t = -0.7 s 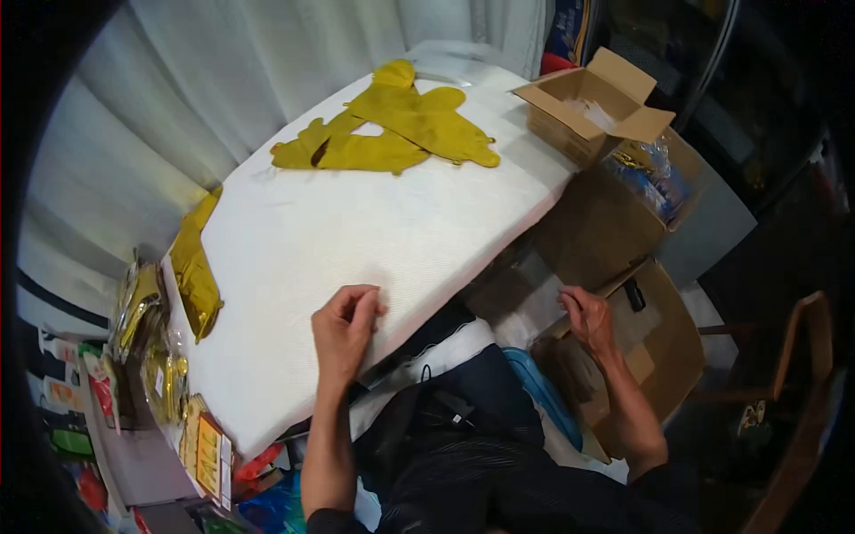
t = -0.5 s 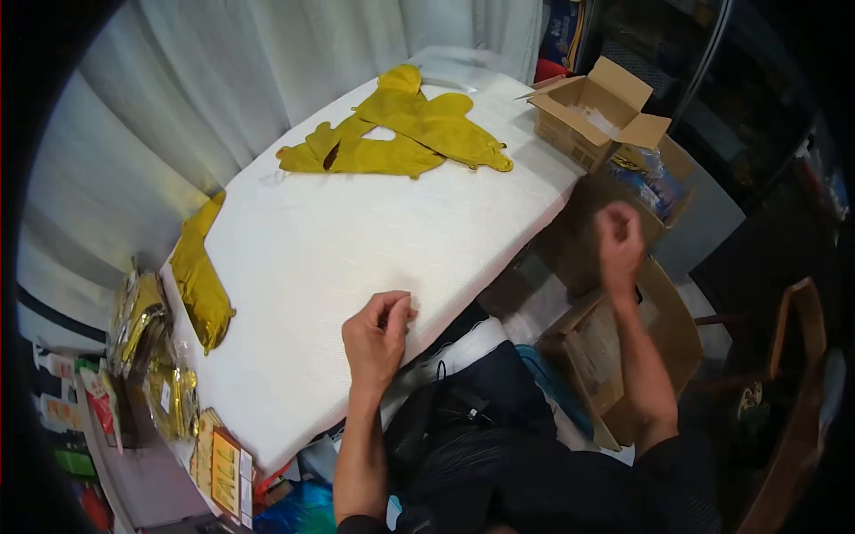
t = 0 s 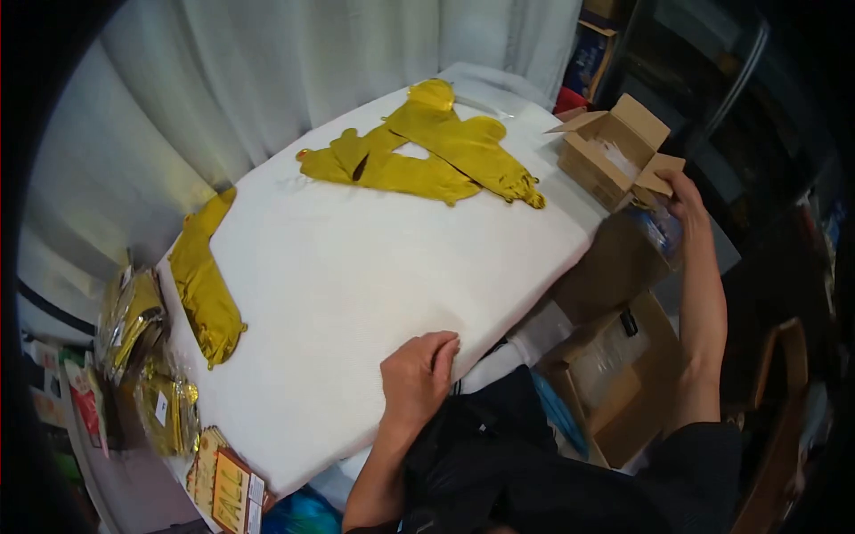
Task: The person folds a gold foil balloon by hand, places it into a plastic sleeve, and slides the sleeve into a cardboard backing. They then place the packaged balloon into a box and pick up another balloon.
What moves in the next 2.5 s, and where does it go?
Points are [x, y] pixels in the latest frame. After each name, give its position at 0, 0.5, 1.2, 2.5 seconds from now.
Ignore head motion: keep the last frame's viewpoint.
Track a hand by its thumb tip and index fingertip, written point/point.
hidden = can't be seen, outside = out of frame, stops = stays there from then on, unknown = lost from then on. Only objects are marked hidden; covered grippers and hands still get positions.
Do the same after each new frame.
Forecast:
small open cardboard box: [615, 158] [592, 149] [584, 145] [584, 145]
left hand: [448, 340]/[447, 336] [451, 341]/[450, 334] [349, 227]/[342, 216] [371, 164]/[351, 152]
right hand: [656, 168]/[653, 165] [661, 149]/[669, 152] [430, 193]/[430, 189] [425, 130]/[435, 133]

